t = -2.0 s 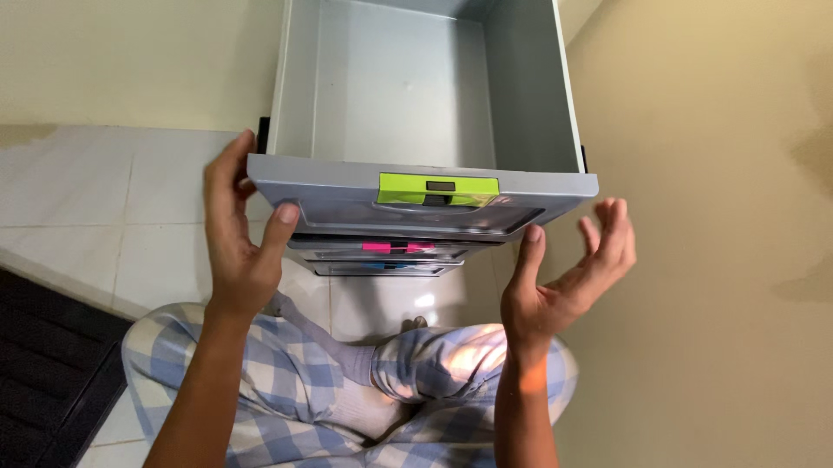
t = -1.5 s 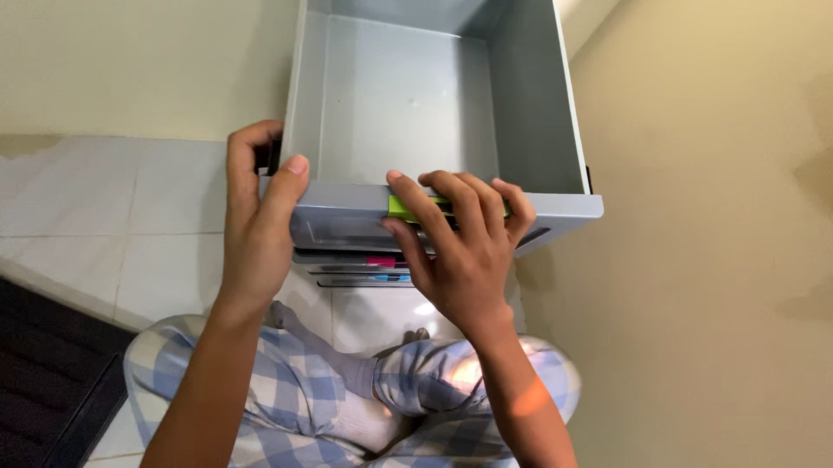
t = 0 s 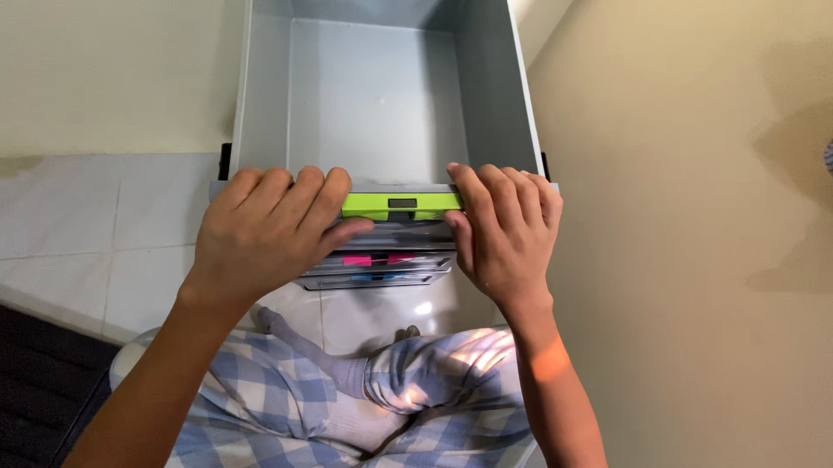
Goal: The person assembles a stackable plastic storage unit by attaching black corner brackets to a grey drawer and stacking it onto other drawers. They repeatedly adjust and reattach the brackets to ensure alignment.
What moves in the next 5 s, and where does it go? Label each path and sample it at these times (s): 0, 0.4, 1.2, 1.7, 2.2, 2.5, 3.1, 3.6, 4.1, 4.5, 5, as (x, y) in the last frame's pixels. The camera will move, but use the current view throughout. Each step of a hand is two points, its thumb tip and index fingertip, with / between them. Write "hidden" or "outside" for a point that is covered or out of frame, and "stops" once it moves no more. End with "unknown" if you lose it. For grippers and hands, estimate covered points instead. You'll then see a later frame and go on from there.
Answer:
grey plastic stacked drawer unit: (384, 143) (387, 143) (391, 135) (394, 131) (389, 134) (388, 134) (376, 138) (369, 151) (366, 157) (350, 152) (317, 150)
left hand: (366, 223)/(330, 175) (330, 217)/(327, 167) (377, 225)/(359, 176) (388, 223)/(363, 180) (384, 229)/(369, 176) (363, 232)/(349, 167) (340, 233)/(307, 172) (260, 197)/(257, 146) (414, 283)/(403, 237) (361, 290)/(343, 241) (241, 264)/(228, 197)
right hand: (451, 203)/(459, 163) (482, 215)/(486, 184) (410, 207)/(419, 175) (417, 207)/(425, 190) (396, 218)/(425, 182) (438, 212)/(467, 165) (477, 234)/(483, 213) (425, 278)/(454, 250) (424, 298)/(457, 257) (388, 311)/(432, 271) (321, 311)/(372, 264)

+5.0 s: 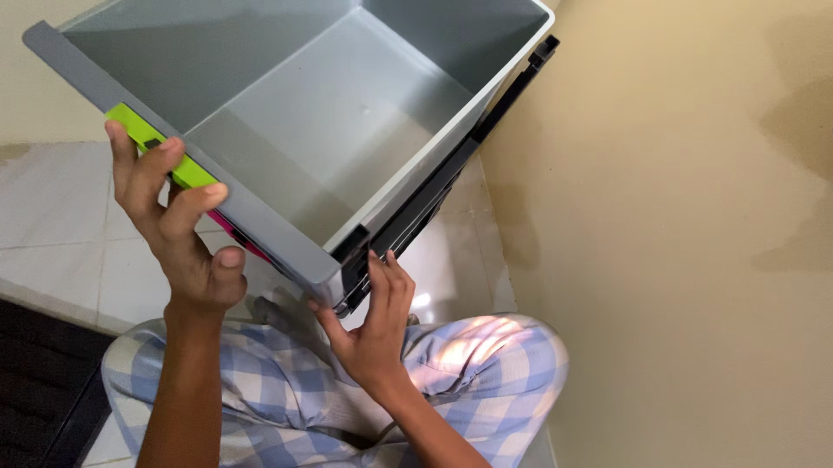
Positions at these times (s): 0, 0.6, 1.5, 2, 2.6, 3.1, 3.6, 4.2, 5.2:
left hand: (232, 251)/(219, 183) (345, 260)/(308, 248) (229, 250)/(148, 204) (184, 243)/(67, 190) (231, 238)/(191, 200) (216, 247)/(191, 211) (159, 233)/(47, 192) (163, 236)/(72, 191) (190, 241)/(135, 204)
right hand: (316, 302)/(368, 255) (421, 219)/(438, 197) (392, 231)/(397, 242) (386, 254)/(385, 261) (524, 191)/(554, 144) (505, 206)/(543, 171) (508, 199)/(576, 159) (397, 210)/(402, 176) (441, 232)/(471, 198)

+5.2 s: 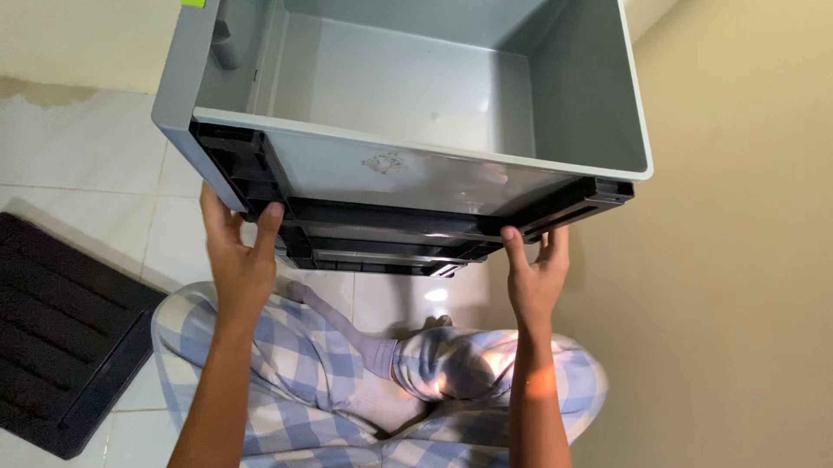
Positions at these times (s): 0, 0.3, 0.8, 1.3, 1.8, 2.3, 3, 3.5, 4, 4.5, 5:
grey plastic stacked drawer unit: (404, 130) (408, 131) (396, 130) (393, 133) (403, 134) (435, 143) (441, 149) (460, 157) (482, 169) (473, 171) (472, 162)
left hand: (277, 205)/(229, 162) (274, 206)/(242, 169) (249, 177)/(220, 137) (365, 249)/(315, 206) (353, 227)/(307, 183) (356, 198)/(311, 153) (459, 339)/(387, 263) (437, 330)/(370, 254) (408, 306)/(389, 262) (355, 264)/(347, 215) (342, 245)/(333, 207)
right hand: (508, 229)/(542, 200) (501, 240)/(534, 212) (481, 262)/(506, 245) (522, 254)/(526, 235) (501, 278)/(508, 272) (465, 304)/(476, 308) (577, 215)/(597, 193) (579, 243)/(584, 219) (575, 272)/(587, 259) (537, 289)/(556, 281) (532, 286)/(558, 275)

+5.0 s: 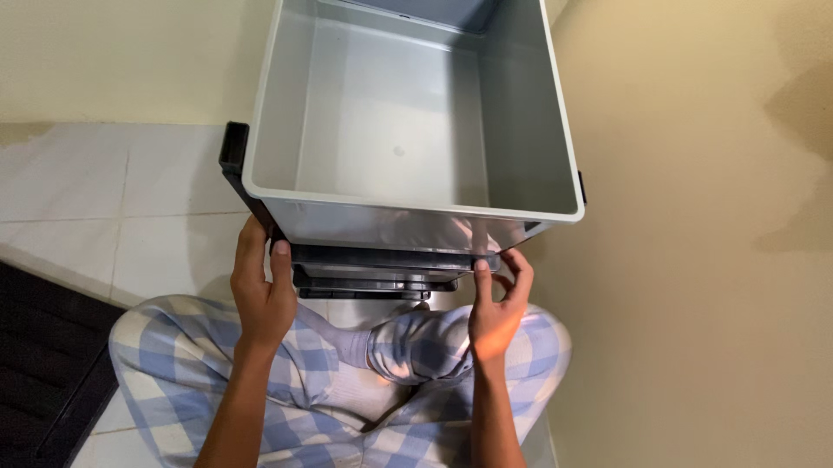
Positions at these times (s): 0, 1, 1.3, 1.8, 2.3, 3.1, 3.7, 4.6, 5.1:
left hand: (280, 242)/(270, 205) (276, 197)/(278, 170) (281, 204)/(230, 130) (303, 242)/(230, 130) (318, 218)/(221, 162) (493, 241)/(548, 214) (487, 246)/(540, 220) (475, 247)/(540, 216) (450, 247)/(497, 218)
right hand: (481, 261)/(506, 247) (558, 209)/(566, 172) (558, 224)/(578, 175) (541, 238)/(579, 185) (531, 242)/(589, 183) (559, 232)/(575, 192) (564, 234)/(585, 196) (554, 240)/(576, 200) (541, 251)/(580, 207)

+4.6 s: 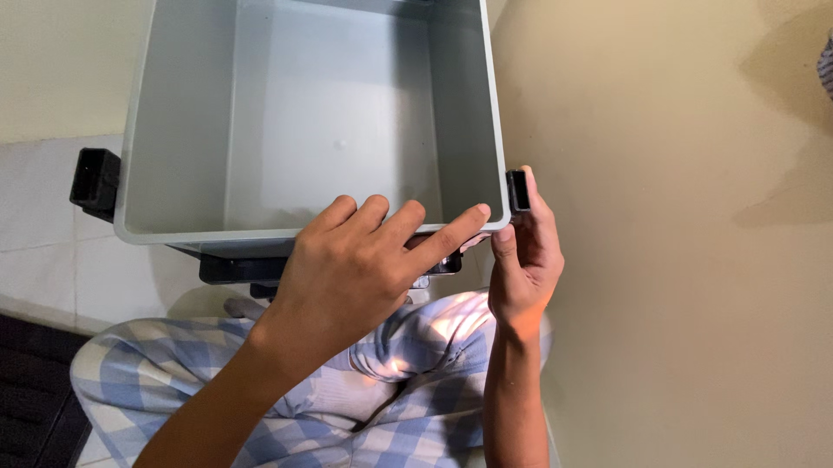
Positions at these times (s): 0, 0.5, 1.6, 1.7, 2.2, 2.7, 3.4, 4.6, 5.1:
grey plastic stacked drawer unit: (318, 143) (319, 141) (312, 145) (316, 145) (326, 146) (333, 146) (334, 148) (319, 129) (318, 125)
left hand: (415, 242)/(475, 203) (388, 245)/(429, 210) (220, 264)/(168, 223) (231, 265)/(173, 221) (254, 262)/(199, 227) (245, 261)/(201, 228) (196, 218)/(153, 186) (219, 225)/(174, 182) (312, 295)/(231, 257)
right hand: (505, 223)/(525, 178) (491, 236)/(529, 185) (481, 225)/(485, 198) (480, 230)/(485, 201) (443, 248)/(462, 212) (433, 258)/(454, 221) (422, 299)/(439, 262) (392, 213)/(398, 223) (497, 151)/(505, 136)

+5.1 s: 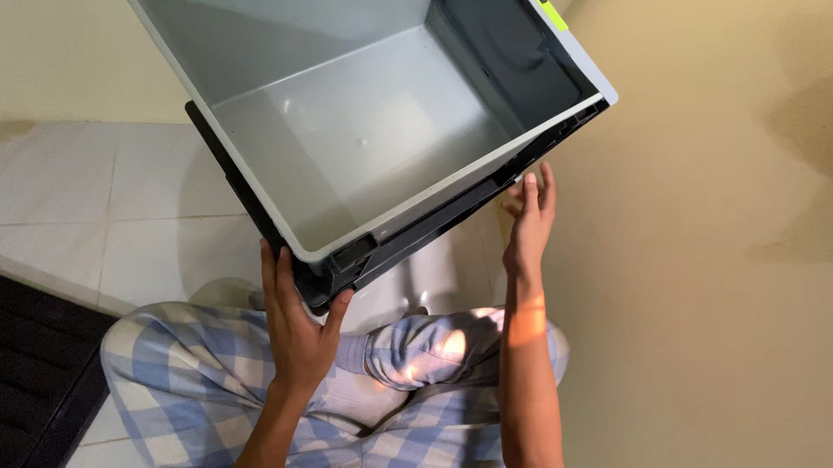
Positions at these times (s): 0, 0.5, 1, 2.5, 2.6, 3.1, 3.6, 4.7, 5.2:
grey plastic stacked drawer unit: (371, 137) (352, 138) (356, 141) (372, 151) (373, 153) (382, 149) (387, 142) (386, 143) (377, 144)
left hand: (349, 293)/(281, 248) (282, 271)/(231, 226) (241, 244)/(197, 205) (305, 229)/(284, 203) (297, 219)/(277, 196) (348, 280)/(316, 235) (359, 334)/(304, 239) (292, 281)/(266, 237) (272, 274)/(244, 220)
right hand: (529, 178)/(535, 165) (500, 203)/(493, 196) (487, 249)/(486, 240) (458, 277)/(456, 265) (449, 279)/(452, 265) (482, 239)/(466, 234) (472, 245)/(452, 247) (481, 251)/(477, 229) (478, 264)/(482, 233)

